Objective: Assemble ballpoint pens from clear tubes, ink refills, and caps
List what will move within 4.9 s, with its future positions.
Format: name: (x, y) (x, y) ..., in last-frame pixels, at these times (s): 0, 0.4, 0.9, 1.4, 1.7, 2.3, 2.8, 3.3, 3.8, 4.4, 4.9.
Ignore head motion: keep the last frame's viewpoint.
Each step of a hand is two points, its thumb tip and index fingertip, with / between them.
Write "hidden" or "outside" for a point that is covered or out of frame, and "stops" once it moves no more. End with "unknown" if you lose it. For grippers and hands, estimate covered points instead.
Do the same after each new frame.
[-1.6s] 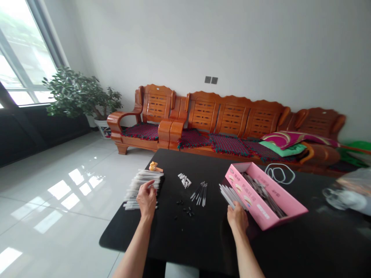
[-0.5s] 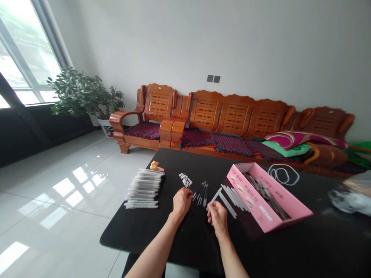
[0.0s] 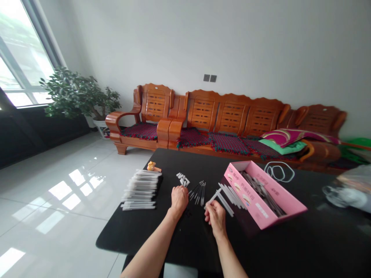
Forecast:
black ink refill: (192, 195) (181, 188) (180, 198) (188, 199) (193, 201) hidden hidden hidden hidden hidden hidden
small black end plug: hidden hidden hidden hidden hidden hidden (176, 199) (189, 199) stops
left hand: (187, 194)/(187, 196) (180, 189)/(181, 191) (178, 199)/(180, 198) (180, 201)/(182, 200) (189, 202)/(189, 199) (172, 200)/(175, 197) (176, 200)/(178, 200) (189, 198)/(188, 199) (190, 199)/(189, 199) (192, 200)/(190, 200) (190, 197)/(191, 199)
right hand: (206, 202)/(206, 206) (207, 203)/(207, 205) (214, 193)/(215, 193) (213, 193)/(214, 193) (204, 197)/(204, 196) (207, 203)/(207, 201) (206, 205)/(205, 203) (200, 197)/(201, 196) stops

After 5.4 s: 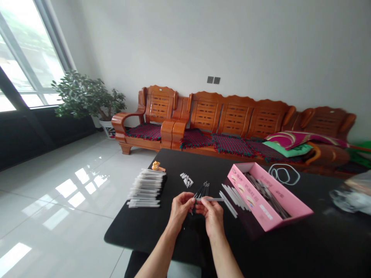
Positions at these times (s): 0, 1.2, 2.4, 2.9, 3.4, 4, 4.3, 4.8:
left hand: (196, 197)/(195, 199) (197, 198)/(194, 200) (194, 197)/(192, 206) (177, 191)/(177, 190) (183, 193)/(184, 192) (182, 190)/(182, 190) (184, 196)/(185, 196) (187, 182)/(187, 174)
right hand: (202, 197)/(203, 198) (201, 196)/(202, 197) (200, 198)/(202, 199) (205, 201)/(206, 204) (206, 203)/(202, 207) stops

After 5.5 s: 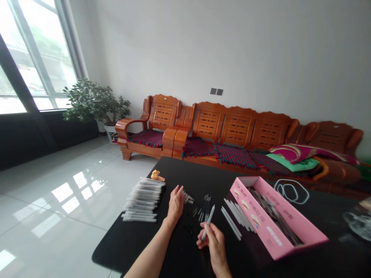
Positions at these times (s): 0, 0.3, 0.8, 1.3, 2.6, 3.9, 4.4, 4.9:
clear pen tube: (208, 222) (208, 223) (200, 200) (195, 199) (194, 205) (145, 188) hidden hidden
translucent pen cap: hidden (178, 191) (181, 190) (183, 188) (186, 194) hidden hidden hidden
left hand: (182, 196)/(184, 188) (179, 192)/(180, 190) (179, 190)/(180, 191) (182, 184)/(184, 185) (186, 190)/(186, 190) (142, 181)/(141, 181) (136, 182)/(134, 179) (181, 189)/(184, 189)
right hand: (206, 222)/(201, 225) (206, 223)/(201, 225) (199, 203)/(197, 202) (197, 202)/(194, 198) (194, 204)/(192, 207) (206, 196)/(201, 199) (204, 197)/(200, 200) (229, 212)/(229, 214)

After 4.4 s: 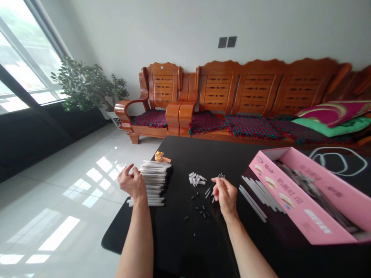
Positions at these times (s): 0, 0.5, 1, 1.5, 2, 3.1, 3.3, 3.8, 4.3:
clear pen tube: (252, 204) (249, 199) (247, 198) (228, 181) (225, 180) (243, 176) (241, 176) (224, 178) (230, 178)
left hand: (136, 167)/(134, 163) (190, 170)/(192, 169) (190, 172)/(193, 171) (202, 178)/(205, 179) (205, 191)/(207, 192) (200, 182)/(201, 186) (201, 183)/(203, 186) (211, 184)/(208, 183) (202, 186)/(203, 186)
right hand: (218, 178)/(212, 181) (249, 191)/(249, 194) (252, 196)/(254, 202) (229, 178)/(229, 181) (226, 177)/(226, 179) (240, 176)/(244, 174) (236, 176)/(240, 174) (221, 180)/(222, 176) (229, 179)/(230, 175)

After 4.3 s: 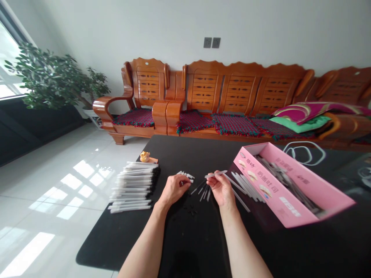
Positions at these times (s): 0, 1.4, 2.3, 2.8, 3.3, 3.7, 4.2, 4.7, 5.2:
clear pen tube: (216, 175) (209, 176) stops
left hand: (189, 184)/(191, 184) (194, 180)/(193, 179) (193, 178)/(192, 179) (190, 177)/(192, 176) (195, 180)/(193, 177) (195, 181)/(193, 177) (196, 180)/(194, 182) stops
right hand: (216, 175)/(216, 172) (208, 177)/(209, 174) stops

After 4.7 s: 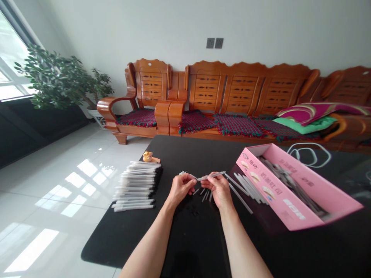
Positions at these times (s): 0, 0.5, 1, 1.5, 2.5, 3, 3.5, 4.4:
clear pen tube: (211, 176) (211, 176) (211, 176) (211, 176) (211, 175) (215, 176) (209, 179) (201, 182)
left hand: (199, 180)/(196, 183) (198, 180)/(196, 181) (199, 181)/(196, 177) (197, 179)/(195, 176) (200, 183)/(198, 186) (175, 169)/(176, 167) (182, 174)/(184, 171) (185, 169)/(187, 168)
right hand: (208, 177)/(211, 174) (208, 177)/(211, 175) (208, 177)/(211, 174) (208, 177)/(211, 175) (209, 176)/(211, 175) (214, 176)/(212, 174) (208, 177)/(203, 171) (201, 182)/(196, 179)

